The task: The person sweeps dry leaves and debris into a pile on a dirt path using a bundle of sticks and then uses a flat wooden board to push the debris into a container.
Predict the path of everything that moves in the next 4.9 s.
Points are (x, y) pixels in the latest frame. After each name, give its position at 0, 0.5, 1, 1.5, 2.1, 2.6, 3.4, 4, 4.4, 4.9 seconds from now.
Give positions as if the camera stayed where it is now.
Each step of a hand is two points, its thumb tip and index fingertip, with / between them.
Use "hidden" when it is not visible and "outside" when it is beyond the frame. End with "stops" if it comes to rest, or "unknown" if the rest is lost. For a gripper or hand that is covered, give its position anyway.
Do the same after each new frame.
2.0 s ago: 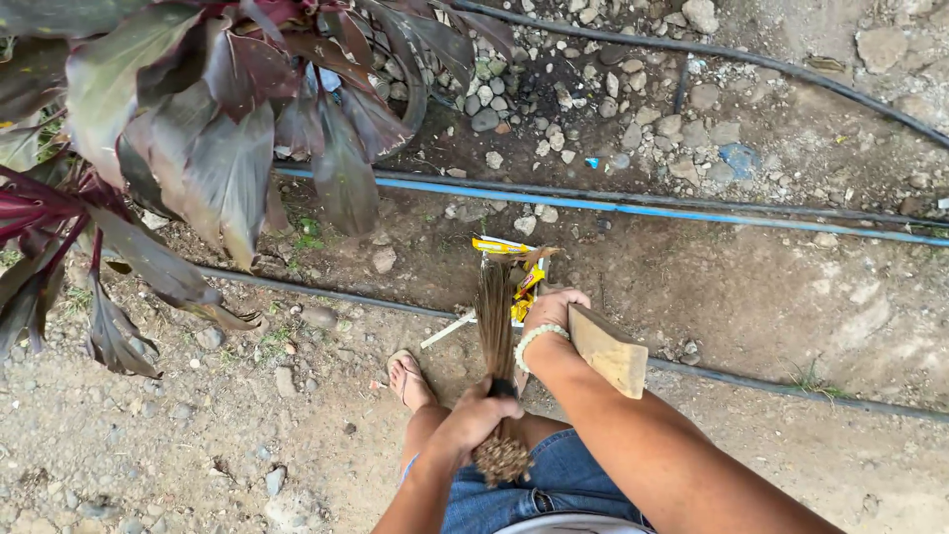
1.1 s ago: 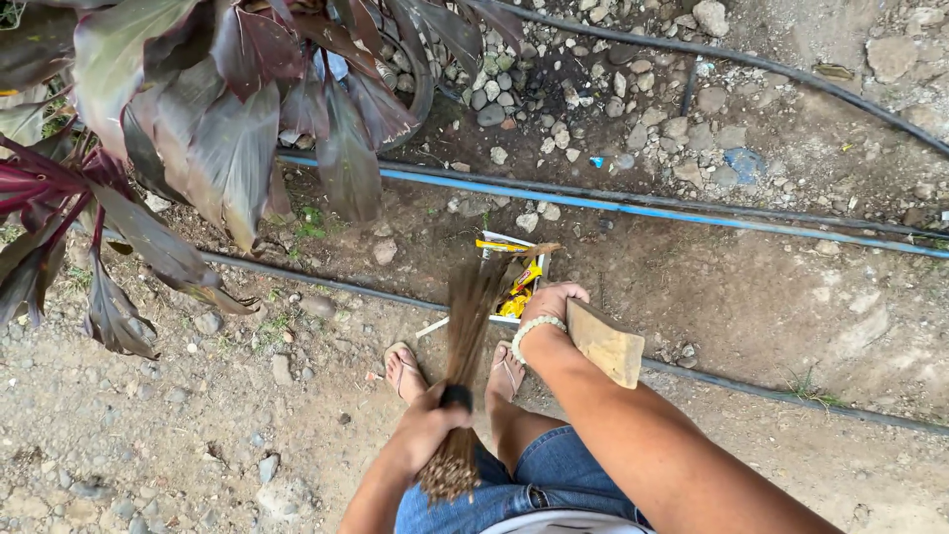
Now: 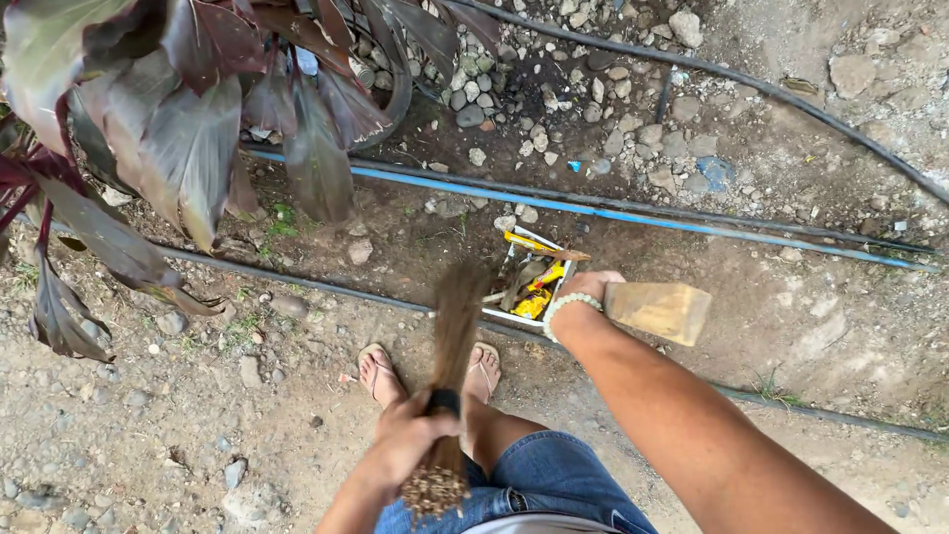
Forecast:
stick broom: (449, 371) (488, 363) (489, 320) (523, 346) (564, 364) (478, 401) (436, 397) (558, 357) (630, 386) (643, 370)
dustpan with long wooden handle: (615, 301) (602, 297) (615, 297) (641, 300) (647, 308) (656, 315) (762, 393) (867, 401) (842, 395) (840, 387)
white plastic strip: (488, 300) (453, 314) (427, 266) (461, 272) (526, 252) (495, 274) (537, 300) (683, 301) (707, 302) (786, 297)
pile of yellow wrappers and dry leaves: (534, 285) (538, 285) (524, 276) (551, 289) (551, 289) (551, 289) (572, 317) (734, 329) (791, 329) (791, 329)
left hand: (460, 426)/(451, 401) (502, 412)/(488, 385) (517, 373)/(500, 351) (557, 411)/(519, 363) (588, 431)/(558, 403) (465, 508)/(462, 445) (417, 487)/(395, 428) (589, 389)/(578, 387) (648, 430)/(616, 404) (661, 433)/(617, 395)
right hand: (576, 316)/(581, 300) (571, 311)/(577, 293) (573, 311)/(578, 298) (598, 314)/(602, 301) (601, 318)/(604, 305) (611, 321)/(612, 304) (699, 366)/(701, 362) (803, 371)/(799, 365) (788, 375)/(787, 369) (788, 369)/(789, 360)

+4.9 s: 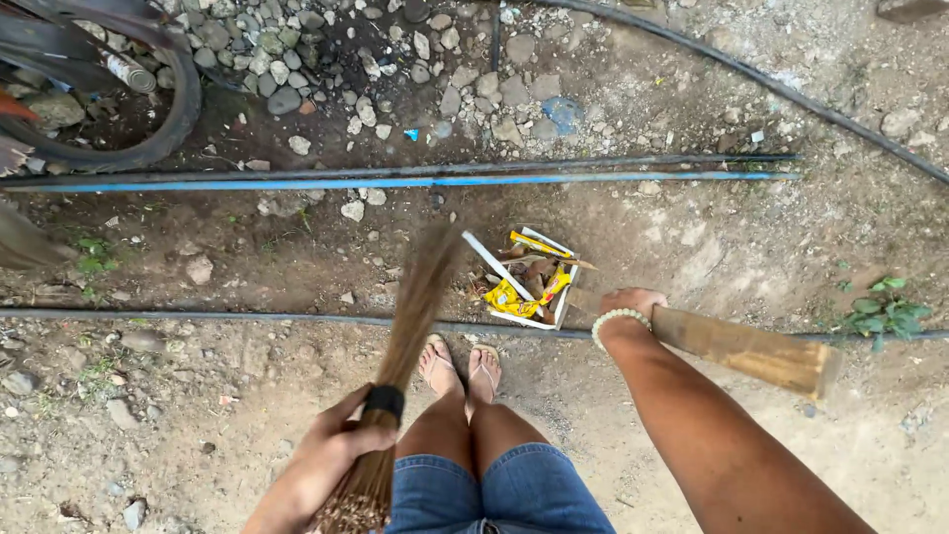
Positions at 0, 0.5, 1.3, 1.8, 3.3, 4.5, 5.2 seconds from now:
stick broom: (397, 363) (539, 363) (460, 380) (534, 383) (538, 411) (610, 433) outside
dustpan with long wooden handle: (664, 325) (668, 329) (704, 357) (693, 363) (709, 365) (687, 409) (606, 486)
white plastic strip: (497, 266) (516, 251) (688, 286) (688, 286) (688, 286) (728, 311) (723, 459)
pile of yellow wrappers and dry leaves: (529, 288) (529, 288) (631, 313) (653, 323) (653, 323) (686, 346) (661, 457)
left hand: (392, 434)/(383, 393) (570, 414)/(556, 400) (476, 436)/(455, 399) (540, 437)/(523, 392) (558, 465)/(531, 418) (626, 527)/(574, 433) outside
right hand: (616, 315)/(621, 305) (622, 320)/(625, 310) (650, 343)/(658, 329) (643, 351)/(651, 334) (665, 352)/(673, 342) (698, 429)/(713, 425) (593, 518)/(609, 508)

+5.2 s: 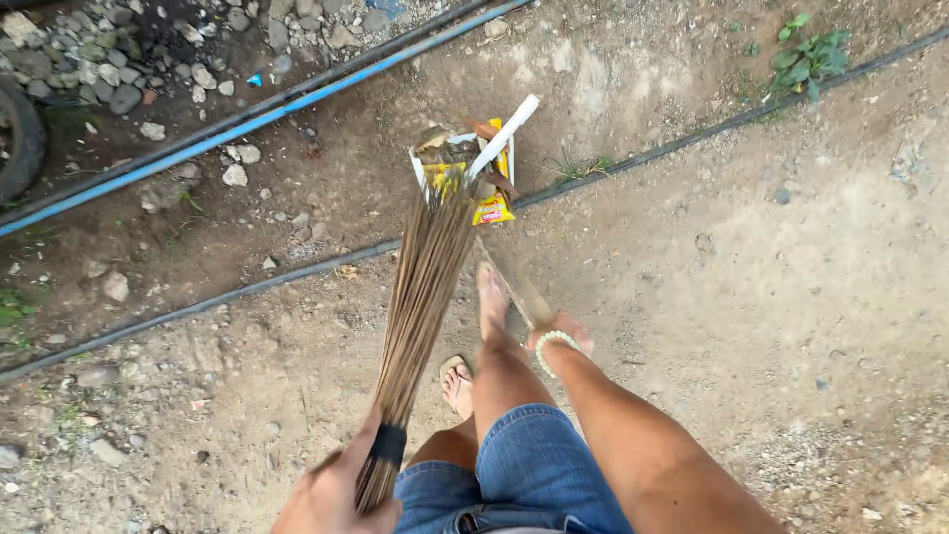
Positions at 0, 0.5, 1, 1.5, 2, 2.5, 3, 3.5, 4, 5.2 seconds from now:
stick broom: (406, 363) (357, 361) (437, 299) (428, 206) (414, 236) (440, 264) (481, 348) (572, 341) (610, 335) (618, 354)
dustpan with long wooden handle: (534, 309) (586, 348) (585, 372) (557, 374) (553, 374) (593, 372) (659, 340) (653, 327) (653, 323) (662, 311)
white plastic strip: (503, 136) (560, 197) (549, 238) (516, 217) (516, 217) (557, 231) (598, 242) stops
pile of yellow wrappers and dry leaves: (477, 190) (532, 245) (537, 278) (508, 258) (508, 258) (540, 270) (615, 283) stops
left hand: (399, 468)/(375, 383) (377, 440)/(347, 383) (452, 357)/(422, 327) (440, 262)/(420, 234) (416, 300)/(403, 260) (446, 331)/(425, 280) (513, 386)/(483, 365) (608, 380)/(572, 359) (640, 396)/(600, 364) (644, 410)/(585, 355)
right hand: (528, 342)/(548, 331) (597, 373)/(609, 367) (590, 400)/(605, 394) (564, 404)/(580, 396) (563, 404)/(582, 393) (595, 401)/(610, 394) (670, 382)/(680, 363) (668, 366)/(675, 349) (672, 363)/(676, 348) (693, 362)/(691, 351)

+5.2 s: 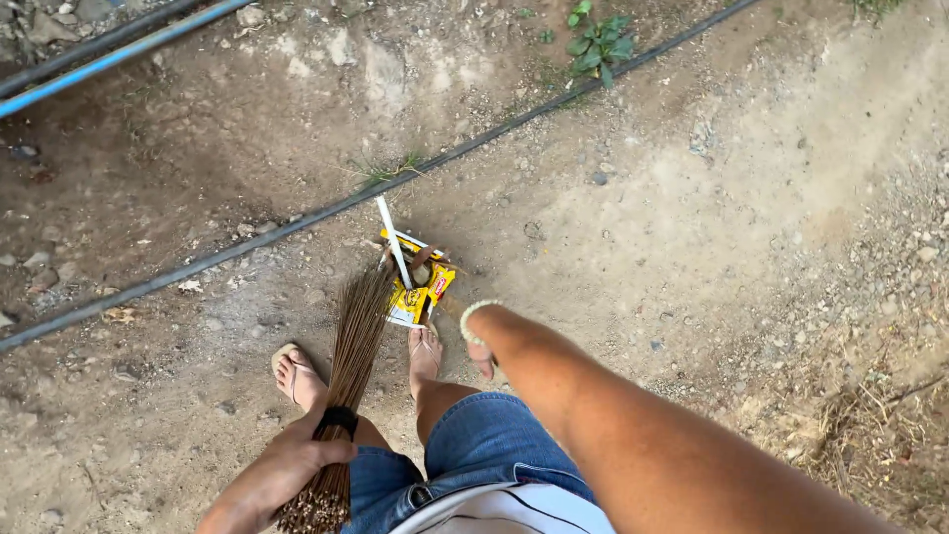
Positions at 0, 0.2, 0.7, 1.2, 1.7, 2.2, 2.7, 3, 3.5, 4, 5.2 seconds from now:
stick broom: (346, 389) (347, 382) (327, 406) (301, 380) (334, 411) (402, 371) (407, 347) (362, 388) (375, 387) (440, 357) (425, 363)
dustpan with long wooden handle: (455, 314) (465, 313) (473, 374) (466, 360) (496, 355) (504, 355) (498, 356) (498, 358) (504, 363) (531, 361) (527, 371)
white plastic strip: (394, 242) (394, 242) (394, 242) (394, 242) (394, 242) (394, 242) (394, 242) (394, 242) (394, 242) (443, 248) (467, 248)
pile of yellow wrappers and dry leaves: (418, 285) (418, 285) (418, 285) (418, 285) (418, 285) (418, 285) (418, 285) (418, 285) (418, 285) (470, 290) (484, 295)
left hand: (354, 454)/(319, 393) (354, 442)/(341, 404) (329, 475)/(324, 438) (324, 430)/(315, 410) (342, 474)/(326, 429) (413, 424)/(411, 405) (424, 401)/(406, 375) (389, 432)/(376, 396) (390, 437)/(379, 418) (460, 409)/(440, 383) (431, 420)/(426, 396)
right hand: (484, 365)/(486, 352) (498, 359)/(500, 349) (453, 372)/(471, 370) (444, 338)/(442, 363) (466, 341)/(474, 343) (473, 335)/(481, 343) (468, 335)/(477, 346) (469, 337)/(478, 348) (473, 341)/(481, 352) (498, 342)/(507, 349) (501, 349)/(504, 364)

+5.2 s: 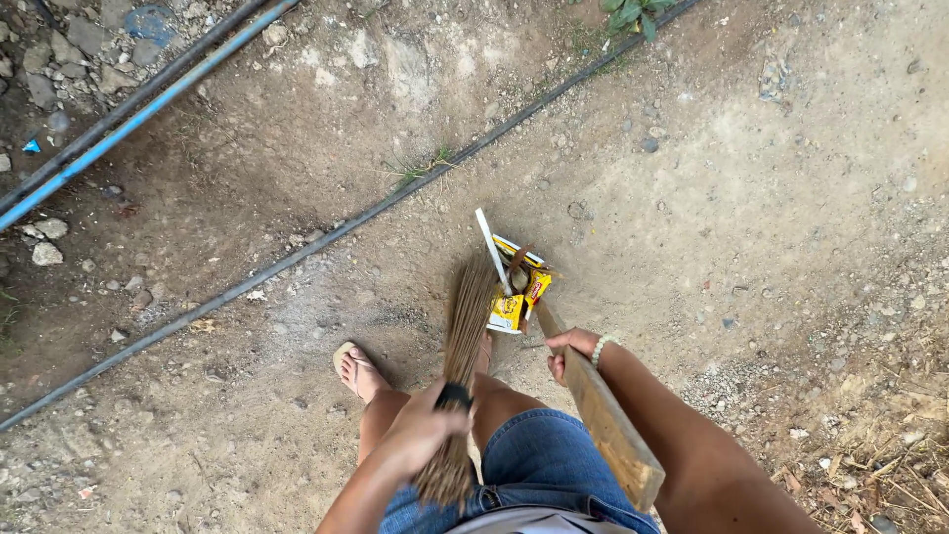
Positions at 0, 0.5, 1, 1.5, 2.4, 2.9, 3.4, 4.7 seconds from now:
stick broom: (460, 368) (509, 353) (471, 346) (462, 348) (497, 357) (421, 355) (339, 327) (402, 477)
dustpan with long wooden handle: (575, 365) (574, 369) (576, 370) (587, 381) (578, 374) (603, 355) (594, 316) (632, 390)
white plastic strip: (494, 251) (494, 251) (494, 251) (520, 255) (526, 256) (533, 199) (543, 165) (536, 305)
pile of yellow wrappers and dry leaves: (517, 292) (517, 292) (517, 292) (526, 301) (537, 304) (526, 254) (520, 220) (555, 352)
left hand: (468, 426)/(465, 400) (522, 395)/(513, 384) (502, 397)/(481, 373) (473, 408)/(462, 381) (506, 409)/(498, 396) (407, 441)/(395, 363) (300, 433)/(279, 365) (421, 532)/(392, 491)
right hand: (546, 343)/(550, 359) (542, 344)/(552, 359) (543, 346)/(553, 361) (560, 354)/(565, 372) (555, 352)/(564, 358) (574, 325)/(569, 331) (569, 287)/(558, 293) (603, 373)/(609, 377)

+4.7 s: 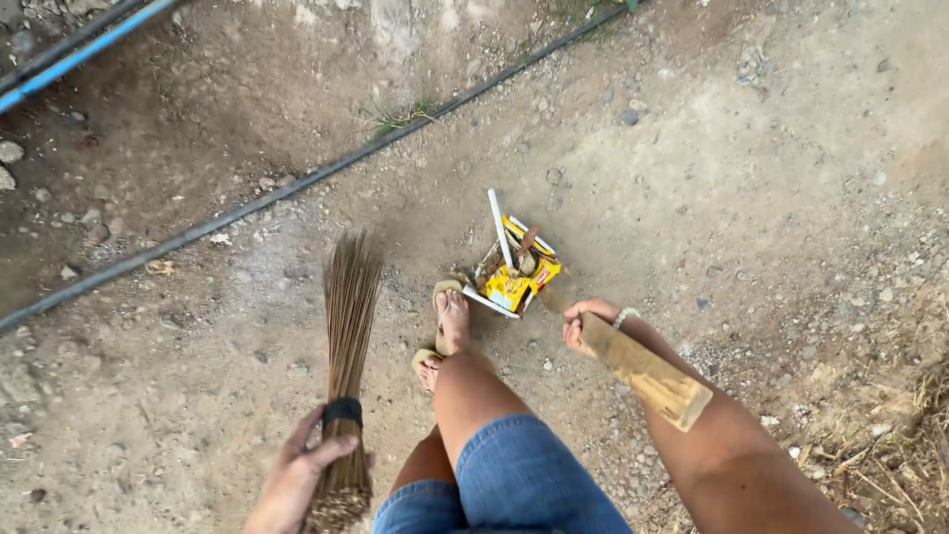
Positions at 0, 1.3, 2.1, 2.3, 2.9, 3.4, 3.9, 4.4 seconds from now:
stick broom: (344, 378) (550, 315) (562, 356) (573, 336) (640, 291) (622, 299) (632, 299) (630, 298)
dustpan with long wooden handle: (596, 329) (643, 300) (672, 285) (663, 289) (669, 289) (679, 286) (681, 292) (681, 293)
white plastic strip: (501, 231) (574, 209) stops
pile of yellow wrappers and dry leaves: (517, 276) (610, 244) stops
left hand: (357, 428)/(334, 397) (589, 364)/(553, 343) (587, 390)/(575, 379) (597, 351)/(589, 353) (672, 320)/(654, 316) (646, 331)/(629, 326) (662, 321)/(644, 320) (662, 322)/(644, 320)
right hand: (568, 313)/(574, 317) (616, 287)/(623, 295) (635, 279)/(648, 286) (631, 284)/(645, 290) (632, 281)/(647, 289) (648, 278)/(657, 283) (649, 283)/(658, 293) (647, 285)/(660, 291)

